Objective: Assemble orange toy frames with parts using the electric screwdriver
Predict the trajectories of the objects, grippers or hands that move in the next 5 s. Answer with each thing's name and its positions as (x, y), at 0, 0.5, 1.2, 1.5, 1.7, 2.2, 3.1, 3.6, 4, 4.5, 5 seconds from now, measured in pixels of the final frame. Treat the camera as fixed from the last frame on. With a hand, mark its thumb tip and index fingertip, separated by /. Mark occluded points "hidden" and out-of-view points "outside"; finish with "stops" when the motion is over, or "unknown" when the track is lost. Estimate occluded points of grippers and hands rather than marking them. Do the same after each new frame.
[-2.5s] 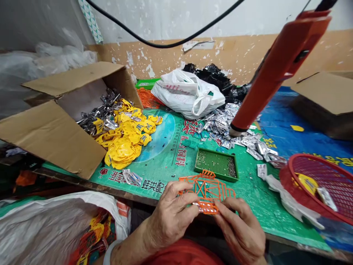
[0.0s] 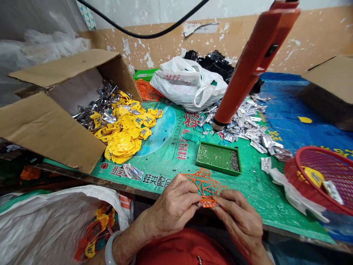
orange lattice toy frame: (205, 187) (206, 187) (207, 186) (206, 187) (206, 188) (211, 190) (214, 193) (214, 196) (206, 195) (189, 200) (192, 202)
silver plastic toy part: (206, 203) (207, 203) (209, 203) (208, 205) (207, 208) (212, 212) (213, 215) (213, 218) (211, 197) (195, 187) (191, 188)
left hand: (199, 202)/(205, 204) (199, 201)/(204, 204) (198, 203)/(205, 203) (198, 204)/(205, 204) (195, 203)/(206, 204) (192, 204)/(207, 206) (195, 207)/(211, 211) (203, 209)/(210, 212) (211, 205)/(208, 217) (201, 193)/(202, 195) (198, 187)/(196, 194)
right hand: (217, 205)/(211, 199) (219, 205)/(212, 199) (218, 204)/(213, 199) (218, 205)/(213, 200) (221, 206)/(220, 198) (223, 209)/(226, 207) (229, 215)/(224, 213) (225, 217)/(220, 224) (212, 198)/(213, 203) (201, 181)/(201, 188) (223, 166)/(222, 159)

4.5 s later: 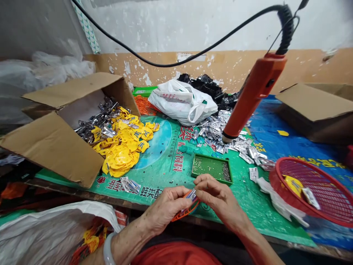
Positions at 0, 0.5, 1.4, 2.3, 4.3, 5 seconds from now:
orange lattice toy frame: (186, 210) (189, 211) (184, 198) (185, 196) (189, 201) (189, 198)
orange electric screwdriver: (254, 96) (254, 96) (229, 125) (226, 128) (237, 135) (235, 130)
silver plastic toy part: (191, 197) (188, 198) (185, 188) (186, 185) (192, 187) (192, 187)
left hand: (196, 202)/(198, 204) (194, 196)/(193, 204) (189, 186)/(185, 196) (191, 184)/(187, 193) (198, 187)/(195, 198) (196, 187)/(198, 194)
right hand: (197, 191)/(197, 197) (215, 176)/(214, 170) (205, 135)/(210, 131) (203, 140)/(208, 138) (195, 162)/(202, 141) (208, 140)/(213, 141)

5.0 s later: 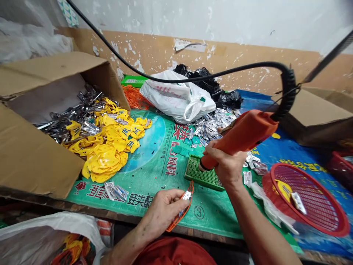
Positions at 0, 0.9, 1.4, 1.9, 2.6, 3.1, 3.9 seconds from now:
orange lattice toy frame: (183, 211) (180, 209) (185, 196) (183, 194) (184, 195) (180, 192) (183, 193)
orange electric screwdriver: (238, 138) (236, 140) (244, 137) (237, 138) (235, 137) (228, 182) (226, 184)
left hand: (191, 199)/(192, 205) (188, 202)/(190, 195) (189, 213)/(188, 190) (185, 205)/(188, 195) (187, 205)/(188, 194) (185, 210)/(186, 197) (189, 208)/(192, 198)
right hand: (206, 147)/(212, 147) (204, 150)/(210, 150) (209, 145)/(214, 145) (205, 145)/(210, 145) (203, 145)/(209, 146) (225, 181)/(229, 142) (217, 192)/(225, 152)

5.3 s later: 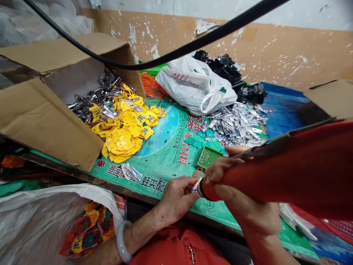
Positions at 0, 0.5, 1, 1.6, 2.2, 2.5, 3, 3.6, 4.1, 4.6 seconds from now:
orange lattice toy frame: (196, 180) (198, 180) (195, 187) (198, 188) (204, 216) (187, 200) (171, 196) (165, 234) (155, 227) (165, 184)
orange electric screwdriver: (281, 169) hidden (301, 134) (269, 113) stops
silver plastic toy part: (197, 185) (198, 182) (188, 183) (192, 183) (193, 215) hidden hidden hidden hidden hidden
silver plastic toy part: (134, 173) (134, 173) (134, 173) (134, 173) (134, 173) (134, 173) (134, 173) (134, 173) (139, 171) (182, 157)
left hand: (202, 192)/(203, 195) (200, 196)/(203, 185) (189, 183)/(191, 178) (192, 196)/(197, 182) (199, 238)/(200, 220) (193, 222)/(188, 186) (166, 180)/(168, 178) outside/(191, 241) (145, 264)/(174, 219) (154, 172)/(160, 174)
right hand: (216, 182)/(231, 155) (245, 183)/(267, 138) (251, 140)/(264, 129) (206, 185)/(206, 173) (215, 213)/(203, 194) (197, 209)/(203, 187) (246, 198)/(247, 173) (155, 174)/(154, 171) (136, 172)/(138, 166) (181, 159)/(184, 164)

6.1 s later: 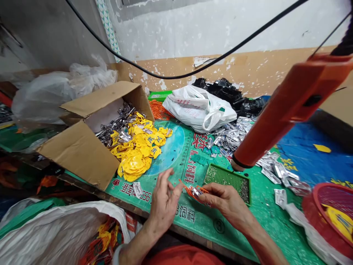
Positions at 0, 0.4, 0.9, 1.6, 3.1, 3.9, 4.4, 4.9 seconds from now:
orange lattice toy frame: (196, 194) (197, 191) (196, 185) (205, 194) (211, 197) (209, 197) (199, 208) (190, 222)
silver plastic toy part: hidden hidden (195, 179) (201, 178) (213, 181) (212, 181) (195, 197) hidden
silver plastic toy part: (196, 191) (191, 190) (198, 191) (204, 211) (210, 214) (208, 213) (199, 222) (196, 205)
left hand: (182, 184)/(176, 169) (192, 191)/(198, 198) (195, 192)/(201, 196) (193, 210)/(204, 204) (197, 212)/(205, 211) (195, 212)/(205, 215) (192, 222)/(198, 231) (194, 216)/(192, 220)
right hand: (197, 194)/(196, 197) (195, 195)/(195, 189) (204, 196)/(202, 191) (218, 213)/(217, 209) (223, 217)/(215, 213) (220, 215)/(213, 211) (202, 225)/(203, 227) (195, 205)/(197, 194)

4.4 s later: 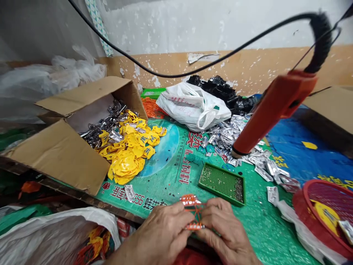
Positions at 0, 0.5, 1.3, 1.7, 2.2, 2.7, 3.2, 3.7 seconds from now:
orange lattice toy frame: (194, 212) (186, 227) (187, 208) (189, 206) (187, 205) (198, 216) (198, 214) (201, 214)
orange electric screwdriver: (272, 111) (272, 111) (258, 117) (255, 143) (250, 144) (247, 145) (244, 146) (290, 153)
silver plastic toy part: (195, 227) (192, 208) (187, 203) (189, 200) (187, 198) (198, 209) (198, 206) (202, 205)
left hand: (188, 227)/(193, 237) (190, 221)/(188, 225) (188, 206)/(185, 221) (191, 207)/(190, 215) (191, 205)/(193, 209) (198, 217)/(200, 220) (197, 213)/(197, 215) (201, 210)/(201, 214)
right hand: (198, 230)/(199, 232) (190, 209)/(192, 197) (224, 137)/(230, 124) (221, 153)/(226, 149) (216, 154)/(222, 144) (215, 154)/(220, 148) (214, 156)/(218, 153) (237, 167)/(240, 143)

